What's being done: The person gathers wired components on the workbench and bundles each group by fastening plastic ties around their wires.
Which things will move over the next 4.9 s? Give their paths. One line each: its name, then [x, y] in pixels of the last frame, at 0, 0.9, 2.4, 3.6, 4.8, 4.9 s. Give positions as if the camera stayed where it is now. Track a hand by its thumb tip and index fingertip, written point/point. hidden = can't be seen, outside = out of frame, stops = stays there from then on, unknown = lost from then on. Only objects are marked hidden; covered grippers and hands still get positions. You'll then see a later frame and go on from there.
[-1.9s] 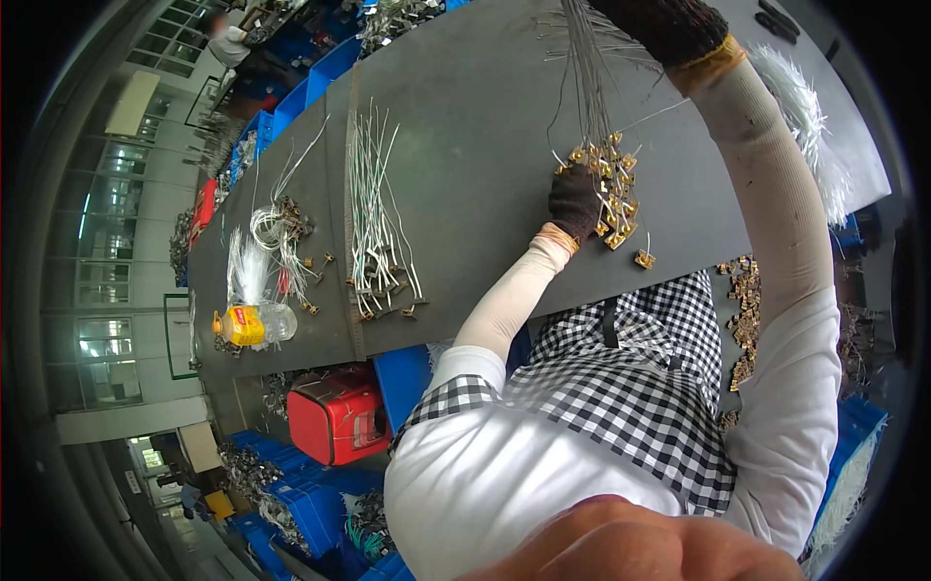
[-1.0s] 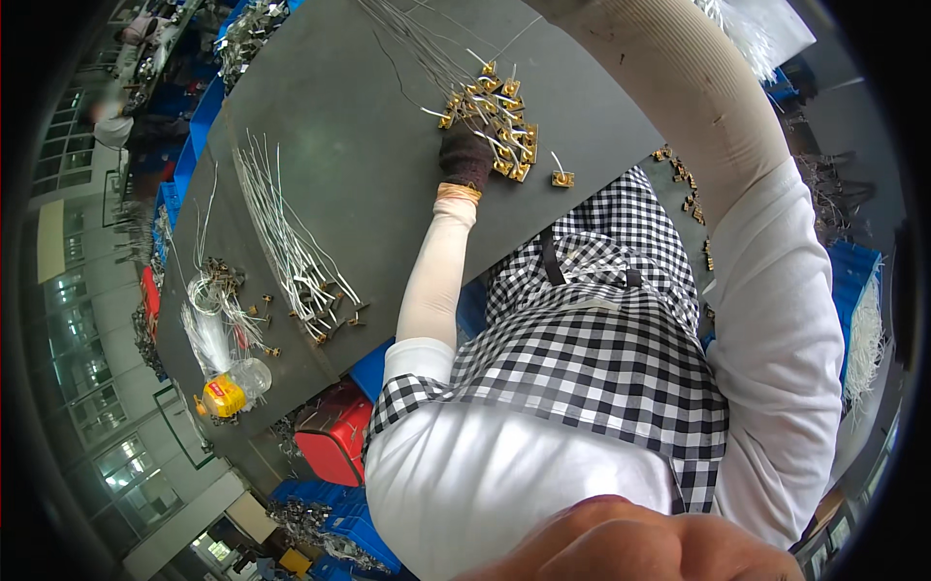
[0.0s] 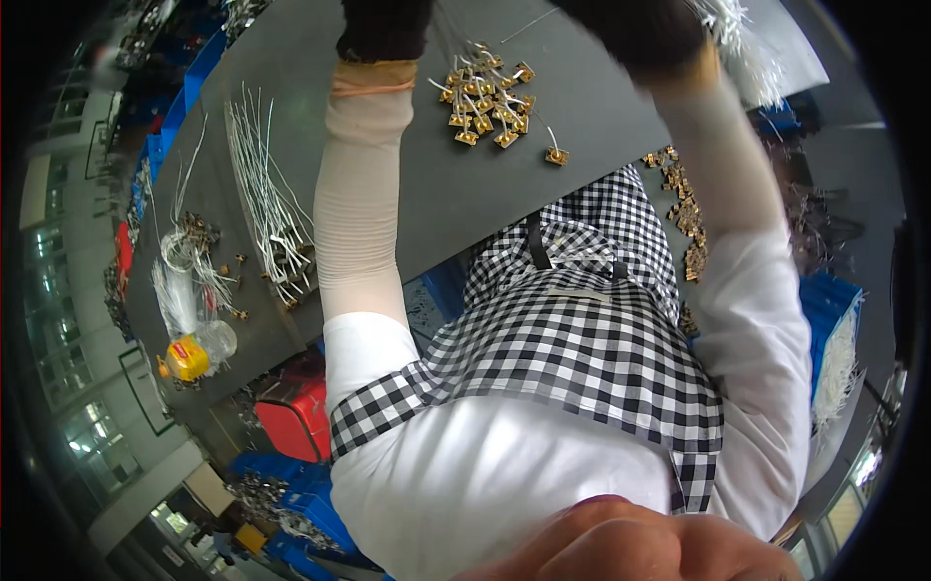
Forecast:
bundle of wires with brass terminals: [465, 58] [467, 48] [453, 51] [487, 13] [513, 58] [511, 60]

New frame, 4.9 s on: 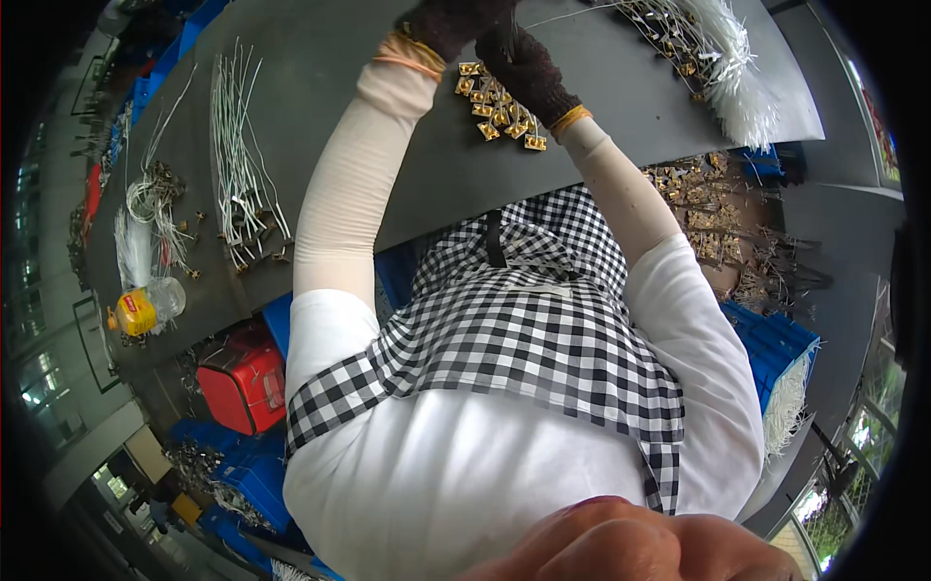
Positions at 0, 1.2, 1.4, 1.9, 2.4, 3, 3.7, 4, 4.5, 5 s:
bundle of wires with brass terminals: [505, 58] [516, 51] [502, 44] [490, 44] [519, 41] [514, 46] [507, 23] [504, 27] [482, 28] [496, 31]
white plastic tie: hidden hidden hidden hidden hidden [691, 84] [542, 67] [505, 10] outside [474, 35]
left hand: outside [481, 86]/[475, 83] [466, 62]/[471, 51] outside outside outside outside outside outside [464, 4]/outside
right hand: [486, 51]/[488, 42] [486, 59]/[483, 58] [479, 56]/[478, 53] [478, 54]/[483, 48] [615, 77]/[620, 62] [666, 97]/[665, 97] outside outside [575, 2]/outside [482, 151]/[462, 141]

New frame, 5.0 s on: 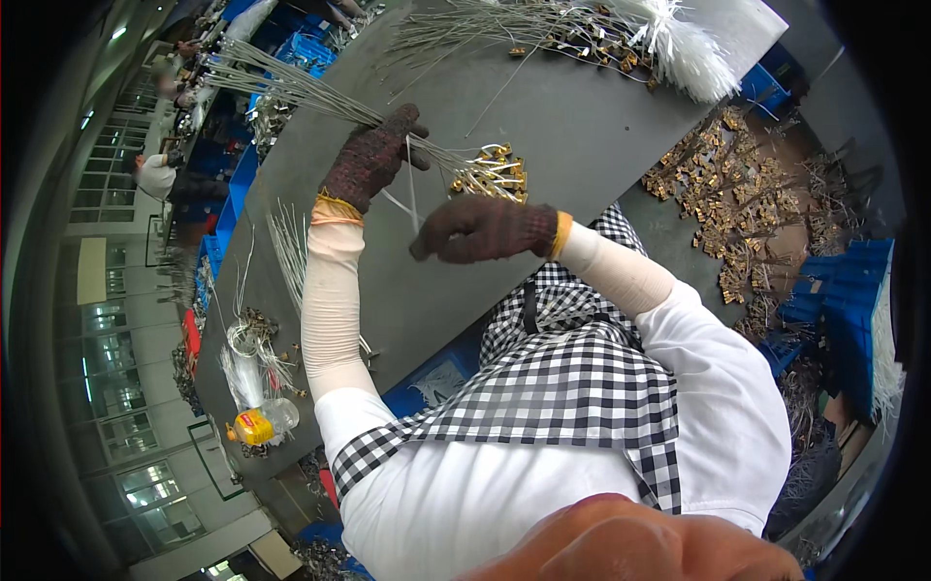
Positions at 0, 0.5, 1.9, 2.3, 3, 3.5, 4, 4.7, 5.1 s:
bundle of wires with brass terminals: [433, 151] [428, 147] [458, 150] [452, 163] [416, 157] [424, 153] [416, 141] [417, 156] [422, 142]
white plastic tie: [410, 171] [407, 190] hidden hidden hidden [418, 122] [423, 140] [420, 151] [419, 147]
left hand: [399, 144]/[416, 116] [415, 120]/[422, 119] [445, 100]/[438, 94] [433, 153]/[432, 153] [439, 157]/[441, 150] [428, 147]/[421, 139] [422, 153]/[424, 144] [413, 162]/[415, 159] [408, 184]/[406, 177]
right hand: [448, 259]/[434, 257] [451, 191]/[441, 182] [468, 101]/[461, 100] [472, 50]/[451, 62] [412, 91]/[420, 91] [464, 174]/[447, 159] [442, 146]/[443, 133] [457, 122]/[436, 118] [439, 88]/[428, 85]

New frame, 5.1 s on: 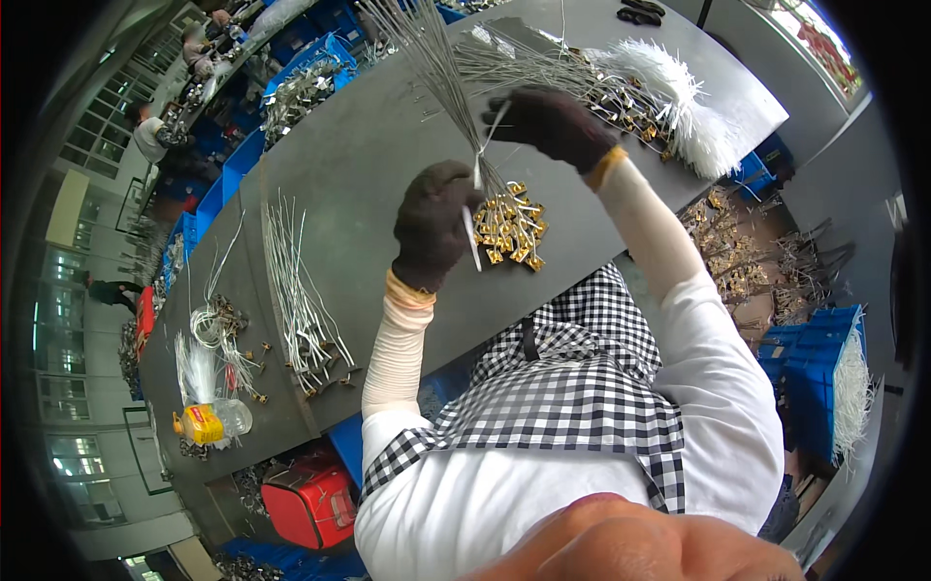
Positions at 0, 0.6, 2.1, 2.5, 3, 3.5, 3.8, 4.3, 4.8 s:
bundle of wires with brass terminals: [482, 157] [479, 159] [475, 155] [476, 153] [477, 156] [478, 157] [477, 158] [483, 166] [740, 269]
white plastic tie: [477, 160] [488, 156] [467, 152] [467, 172] [464, 171] [465, 154] [467, 153] [437, 189] [733, 263]
left hand: [463, 190]/[465, 183] [488, 164]/[482, 149] [468, 167]/[469, 158] [478, 167]/[472, 158] [474, 169]/[475, 158] [446, 158]/[438, 152] [443, 152]/[435, 155] [500, 167]/[497, 168] [713, 289]/[731, 256]
right hand: [506, 113]/[494, 108] [518, 180]/[512, 168] [493, 136]/[483, 123] [479, 145]/[464, 127] [496, 153]/[480, 145] [509, 139]/[509, 133] [508, 130]/[510, 121] [455, 152]/[446, 97] [794, 231]/[790, 223]

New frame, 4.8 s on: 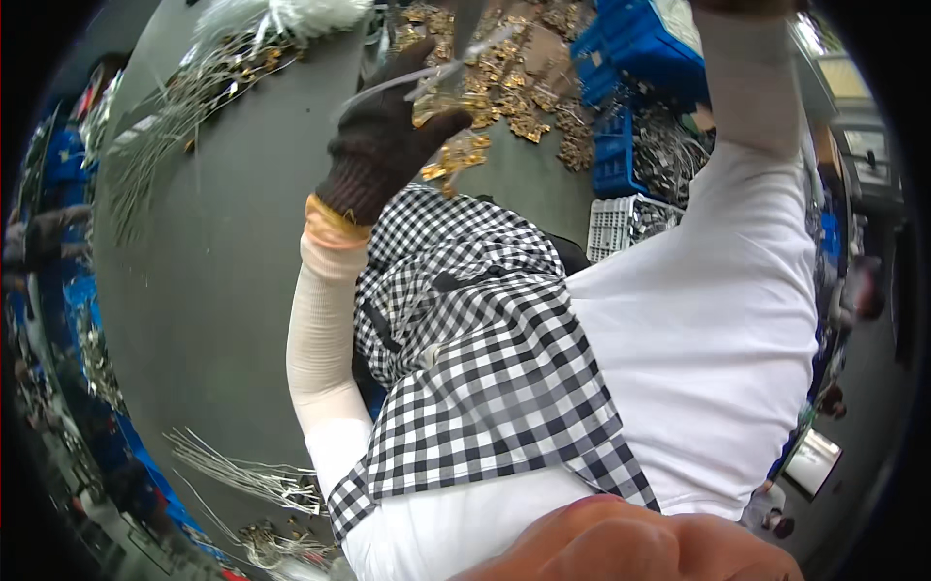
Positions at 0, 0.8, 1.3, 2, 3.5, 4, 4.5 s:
bundle of wires with brass terminals: [225, 512] [225, 512] [242, 514] [249, 509] [142, 307] [127, 321] [147, 296]
left hand: [468, 106]/[450, 53] [239, 422]/[229, 419] [256, 463]/[263, 486] [248, 438]/[247, 436] [45, 283]/[24, 276] unknown
right hand: outside [499, 193]/[494, 187] [461, 184]/[454, 179] [519, 123]/[508, 120] unknown

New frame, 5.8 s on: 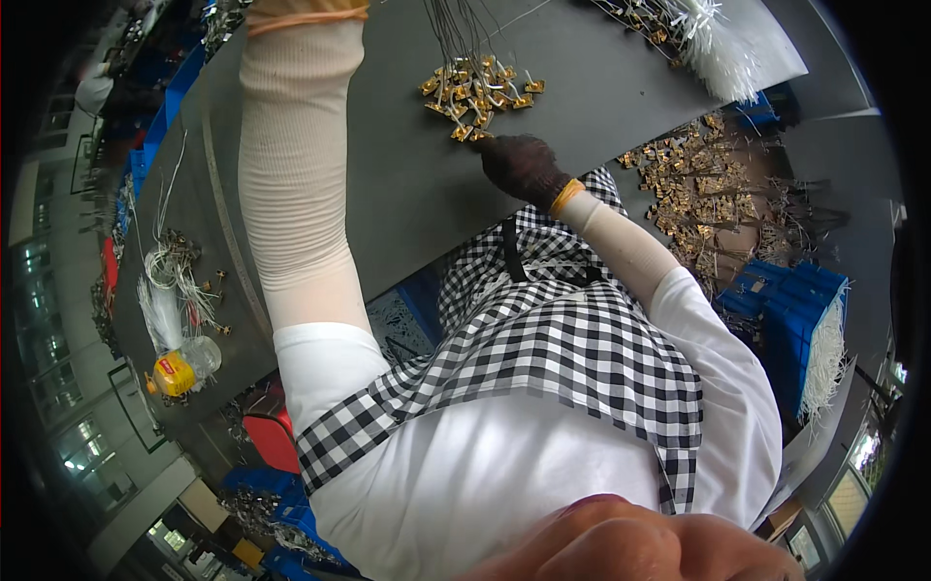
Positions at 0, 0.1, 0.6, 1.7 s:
right hand: [494, 155]/[481, 146] [504, 131]/[492, 120] [495, 139]/[484, 108] [522, 129]/[520, 114]

